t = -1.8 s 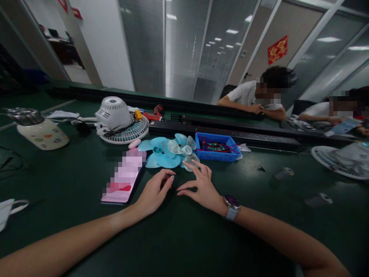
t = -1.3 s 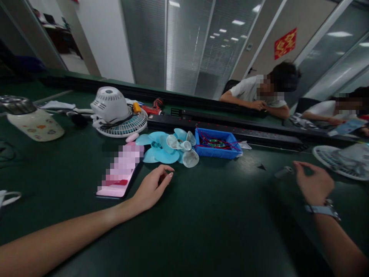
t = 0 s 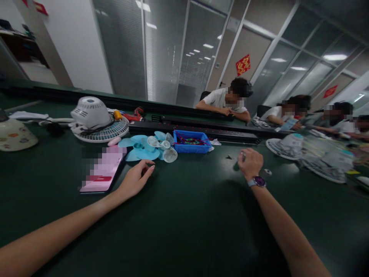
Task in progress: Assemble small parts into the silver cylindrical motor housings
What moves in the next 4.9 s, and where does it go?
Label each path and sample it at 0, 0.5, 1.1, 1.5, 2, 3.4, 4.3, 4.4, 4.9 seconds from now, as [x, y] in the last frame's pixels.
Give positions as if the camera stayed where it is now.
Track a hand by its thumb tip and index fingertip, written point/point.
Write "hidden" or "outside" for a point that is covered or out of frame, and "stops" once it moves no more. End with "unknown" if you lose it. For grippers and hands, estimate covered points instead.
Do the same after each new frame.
left hand: [153, 167]/[154, 164] [243, 231]/[237, 216] [244, 223]/[237, 218] [246, 221]/[235, 213] [245, 220]/[233, 214] [213, 189]/[206, 189] [149, 165]/[144, 175] stops
right hand: [238, 155]/[239, 151] [209, 170]/[207, 169] [208, 171]/[206, 169] [207, 171]/[206, 169] [207, 170]/[206, 169] [207, 170]/[206, 169] [235, 160]/[245, 150] [237, 160]/[247, 153] [242, 159]/[244, 153]

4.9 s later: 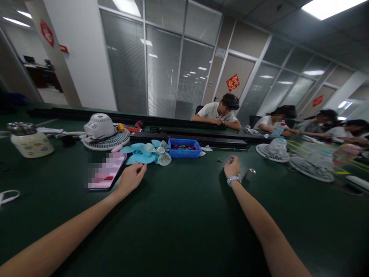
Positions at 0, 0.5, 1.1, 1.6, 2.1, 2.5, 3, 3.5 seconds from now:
silver cylindrical motor housing: [231, 161] [172, 180] [168, 180] [167, 179] [210, 159] [227, 163] [213, 155] [213, 155]
left hand: [146, 166]/[142, 175] [158, 174]/[157, 173] [170, 174]/[172, 174] [155, 181]/[157, 181] [150, 174]/[152, 172] [148, 173]/[151, 173] stops
right hand: [229, 160]/[231, 156] [172, 184]/[170, 169] [167, 187]/[169, 170] [167, 187]/[166, 175] [206, 160]/[211, 156] [221, 163]/[226, 160] [160, 180]/[157, 171] [204, 151]/[205, 150]

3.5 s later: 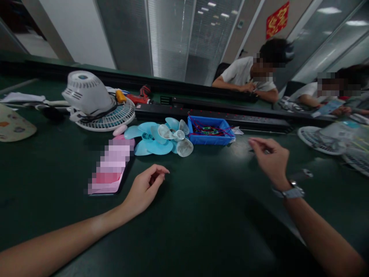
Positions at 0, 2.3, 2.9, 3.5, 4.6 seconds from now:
silver cylindrical motor housing: [266, 152] [265, 153] [181, 185] stops
left hand: [164, 175]/[168, 173] [198, 251]/outside [183, 186]/[189, 182] [164, 166]/[156, 141] [164, 180]/[169, 170]
right hand: [248, 143]/[248, 140] [259, 152]/[264, 151] [178, 194]/[176, 184] [176, 197]/[176, 181] [176, 199]/[176, 183]

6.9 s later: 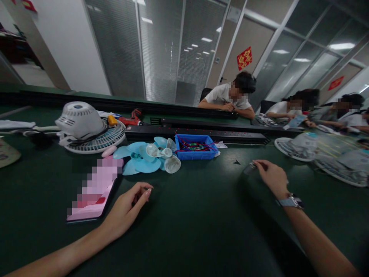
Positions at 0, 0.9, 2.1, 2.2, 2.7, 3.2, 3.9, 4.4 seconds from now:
silver cylindrical motor housing: [250, 168] [202, 186] [168, 200] [168, 201] [168, 199] [167, 200] stops
smartphone with pink screen: [97, 189] [97, 189] [97, 189] [97, 189] [97, 189] [103, 185] [97, 183] [76, 183]
left hand: [149, 191]/[152, 189] [151, 193]/[153, 189] [161, 218]/[161, 188] [159, 217]/[156, 188] [154, 225]/[148, 199] [111, 192]/[82, 170] [103, 187]/[81, 165] [82, 181]/[47, 161]
right hand: [256, 163]/[256, 163] [202, 193]/[200, 180] [162, 215]/[164, 199] [161, 215]/[164, 200] [162, 218]/[166, 200] [161, 221]/[166, 202] [111, 172]/[114, 166] [83, 167]/[89, 158]

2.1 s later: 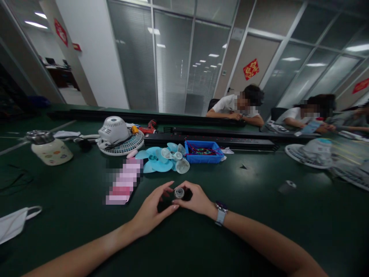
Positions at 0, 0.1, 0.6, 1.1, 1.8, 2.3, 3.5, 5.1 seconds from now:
smartphone with pink screen: [125, 182] [125, 182] [125, 182] [129, 179] [123, 178] [108, 177] hidden hidden
small pink phone stand: hidden hidden hidden hidden [135, 168] hidden [227, 152] hidden
left hand: [174, 205]/[174, 182] [172, 204]/[170, 182] [169, 209]/[164, 190] [137, 182]/[118, 165] [130, 180]/[115, 162] [116, 174]/[95, 158] unknown
right hand: [174, 203]/[176, 192] [174, 204]/[176, 192] [174, 207]/[178, 193] [173, 208]/[178, 194] [136, 168]/[138, 164] [115, 165]/[118, 158] [227, 152]/[230, 149] unknown

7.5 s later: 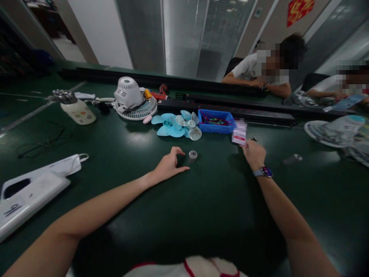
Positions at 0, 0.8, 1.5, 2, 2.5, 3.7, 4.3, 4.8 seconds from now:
silver cylindrical motor housing: [192, 157] [192, 157] [193, 157] [194, 159] [193, 159] [124, 124] [130, 120] [130, 120]
left hand: [188, 168]/[182, 153] [187, 168]/[183, 154] [191, 164]/[190, 149] [191, 167]/[192, 150] [194, 166]/[195, 152] [125, 120]/[119, 120] [174, 139]/[176, 137] [183, 152]/[185, 144]
right hand: [242, 145]/[245, 148] [242, 148]/[245, 155] [193, 166]/[193, 153] [191, 166]/[191, 158] [192, 166]/[192, 155] unknown

